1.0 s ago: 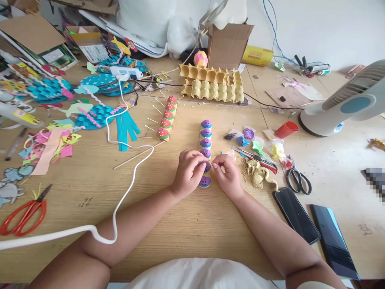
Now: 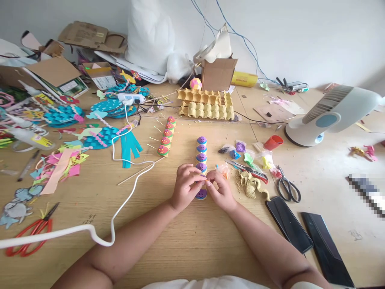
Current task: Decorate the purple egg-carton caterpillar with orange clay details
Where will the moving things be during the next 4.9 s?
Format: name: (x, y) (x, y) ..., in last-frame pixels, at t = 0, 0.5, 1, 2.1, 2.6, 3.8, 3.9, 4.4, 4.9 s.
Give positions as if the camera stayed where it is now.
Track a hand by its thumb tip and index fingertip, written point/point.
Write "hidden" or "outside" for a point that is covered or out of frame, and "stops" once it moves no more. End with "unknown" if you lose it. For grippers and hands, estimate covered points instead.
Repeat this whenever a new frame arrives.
small orange clay piece: (206, 181) (204, 167) (205, 169) (202, 168) (205, 172) (199, 168) stops
left hand: (203, 180)/(204, 180) (202, 168)/(203, 168) (204, 171)/(205, 168) (197, 168)/(202, 170) (207, 174)/(207, 172) (193, 164)/(197, 169) stops
right hand: (206, 181)/(205, 184) (207, 167)/(205, 171) (207, 170)/(205, 173) (207, 169)/(204, 172) (208, 168)/(209, 180) (202, 171)/(202, 173) (203, 170)/(202, 170) stops

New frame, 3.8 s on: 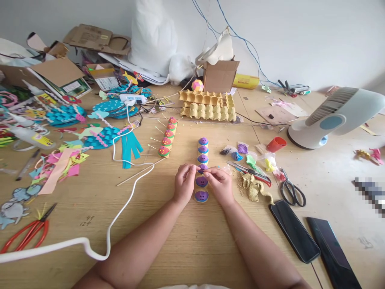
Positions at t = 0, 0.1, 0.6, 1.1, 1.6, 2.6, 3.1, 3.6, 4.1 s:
left hand: (194, 165)/(199, 170) (193, 165)/(198, 169) (194, 164)/(198, 169) (193, 165)/(198, 169) (194, 166)/(200, 170) (193, 166)/(198, 170) (203, 170)/(203, 172) (202, 170)/(202, 174) (190, 165)/(192, 156)
right hand: (204, 172)/(204, 174) (205, 171)/(204, 172) (206, 170)/(206, 171) (206, 170)/(206, 170) (208, 169)/(206, 178) (212, 166)/(207, 177) (215, 166)/(204, 176) (204, 172)/(203, 171) (215, 166)/(215, 180)

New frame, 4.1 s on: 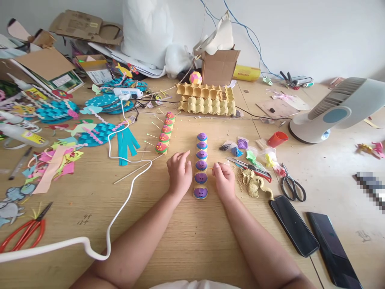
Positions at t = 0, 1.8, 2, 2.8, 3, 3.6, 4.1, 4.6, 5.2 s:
small orange clay piece: hidden hidden hidden (209, 164) (206, 165) (203, 166) stops
left hand: (189, 161)/(191, 153) (242, 169)/(244, 167) (214, 161)/(219, 158) (186, 159)/(184, 155) (192, 162)/(196, 160) (200, 168)/(201, 167) (199, 167)/(199, 166) (199, 167)/(201, 166) (202, 170)/(203, 169)

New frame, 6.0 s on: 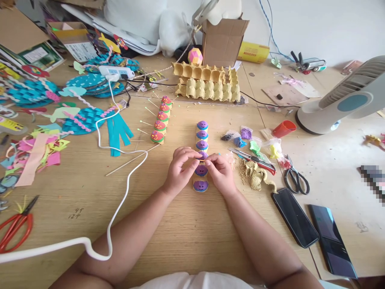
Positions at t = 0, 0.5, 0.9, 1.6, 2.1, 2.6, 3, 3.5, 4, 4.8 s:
right hand: (205, 161)/(205, 164) (206, 160)/(205, 169) (207, 159)/(204, 173) (206, 160)/(206, 166) (204, 161)/(204, 164) (205, 160)/(205, 171) (205, 160)/(204, 162) (208, 158)/(206, 165) stops

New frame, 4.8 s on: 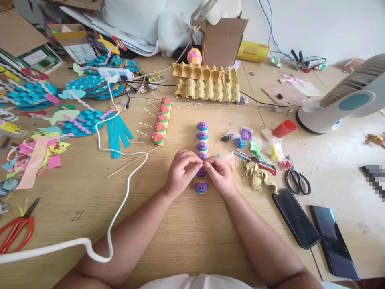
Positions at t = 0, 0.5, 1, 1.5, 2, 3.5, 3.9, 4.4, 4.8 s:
right hand: (205, 162)/(204, 167) (205, 162)/(202, 175) (205, 162)/(204, 170) (213, 159)/(205, 170) (208, 160)/(207, 166) (208, 160)/(208, 169) (208, 160)/(208, 170) (208, 160)/(209, 166) (210, 158)/(209, 167)

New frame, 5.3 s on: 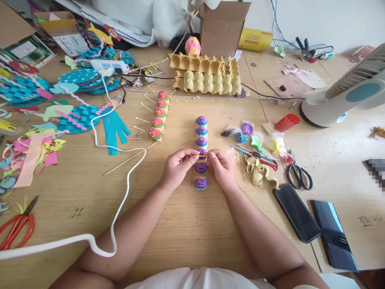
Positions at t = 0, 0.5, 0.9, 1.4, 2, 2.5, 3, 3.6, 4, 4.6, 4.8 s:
left hand: (198, 155)/(198, 154) (199, 155)/(199, 154) (199, 156)/(197, 152) (197, 154)/(193, 150) (194, 152)/(190, 148) (197, 154)/(193, 150) (196, 154)/(193, 150) (196, 154)/(191, 149) (193, 152)/(189, 148) (193, 151)/(193, 148) (188, 152)/(191, 145)
right hand: (210, 152)/(205, 157) (207, 153)/(205, 159) (206, 154)/(203, 159) (203, 157)/(202, 159) (202, 160)/(201, 156) (201, 159)/(202, 159) (202, 158)/(203, 159) (201, 160)/(202, 156) (202, 159)/(202, 158) (203, 158)/(204, 159) (205, 155)/(206, 157)

